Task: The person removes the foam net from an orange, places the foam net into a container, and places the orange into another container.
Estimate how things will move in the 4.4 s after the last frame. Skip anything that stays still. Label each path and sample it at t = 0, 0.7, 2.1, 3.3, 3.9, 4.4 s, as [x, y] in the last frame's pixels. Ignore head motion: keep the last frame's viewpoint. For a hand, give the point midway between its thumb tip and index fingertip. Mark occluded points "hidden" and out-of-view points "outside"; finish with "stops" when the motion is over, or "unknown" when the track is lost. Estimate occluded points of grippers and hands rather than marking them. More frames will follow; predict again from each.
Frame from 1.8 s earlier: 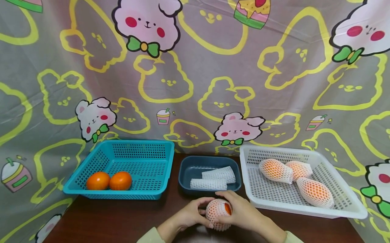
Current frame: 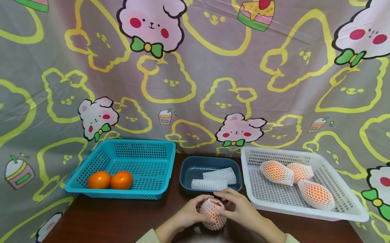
orange: [213, 214] [213, 217] [211, 220] stops
right hand: [215, 205] [215, 212] [214, 211] [212, 214] stops

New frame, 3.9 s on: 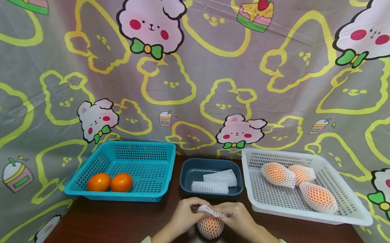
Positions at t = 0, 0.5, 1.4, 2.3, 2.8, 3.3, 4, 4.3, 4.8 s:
white foam net: [210, 222] [211, 221] [209, 218] [210, 220] [210, 216] [210, 216] [211, 212] stops

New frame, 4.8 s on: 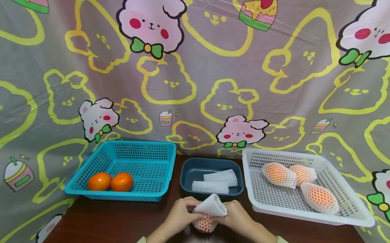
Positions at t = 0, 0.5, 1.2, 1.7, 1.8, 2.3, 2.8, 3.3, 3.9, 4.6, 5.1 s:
white foam net: [209, 211] [209, 209] [207, 203] [209, 195] [210, 192] [211, 180] [207, 168] [204, 170] [206, 172] [207, 176] [207, 176]
right hand: [210, 218] [210, 213] [210, 204] [212, 193] [213, 191] [214, 182] [213, 172] [208, 171] [205, 174] [204, 182] [206, 180]

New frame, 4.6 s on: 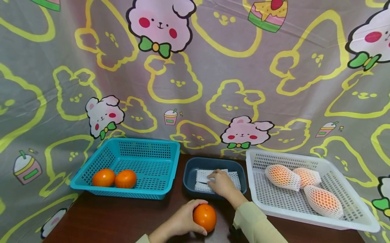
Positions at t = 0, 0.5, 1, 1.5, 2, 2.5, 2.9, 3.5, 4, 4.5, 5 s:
orange: [205, 217] [205, 218] [206, 217] [203, 209] [190, 199] [174, 184] [162, 176] [151, 174] [148, 174] [148, 177] [147, 179]
left hand: [208, 219] [209, 219] [209, 217] [206, 206] [193, 195] [176, 180] [164, 173] [152, 171] [152, 173] [151, 177] [152, 179]
right hand: [207, 182] [209, 180] [208, 176] [207, 173] [204, 171] [193, 173] [180, 176] [171, 177] stops

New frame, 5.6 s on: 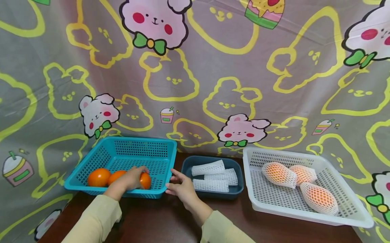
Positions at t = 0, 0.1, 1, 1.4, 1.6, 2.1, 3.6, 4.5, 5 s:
left hand: [146, 182] [146, 182] [150, 180] [152, 174] [155, 172] [162, 168] [217, 177] [242, 182] [250, 185]
right hand: [168, 177] [168, 177] [168, 177] [171, 177] [176, 175] [194, 174] [273, 170] [281, 172] [280, 174]

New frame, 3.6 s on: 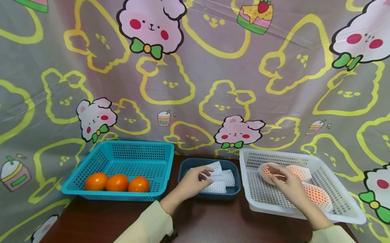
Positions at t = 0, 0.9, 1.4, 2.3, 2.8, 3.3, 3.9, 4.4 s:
orange in white foam net: [274, 174] [274, 174] [274, 174] [272, 175] [271, 176] [273, 177] [270, 178] [266, 178]
left hand: [214, 177] [239, 183] [246, 185] stops
right hand: [269, 170] [277, 172] [276, 173] [271, 177] [270, 176] [271, 178] [268, 179] [264, 179]

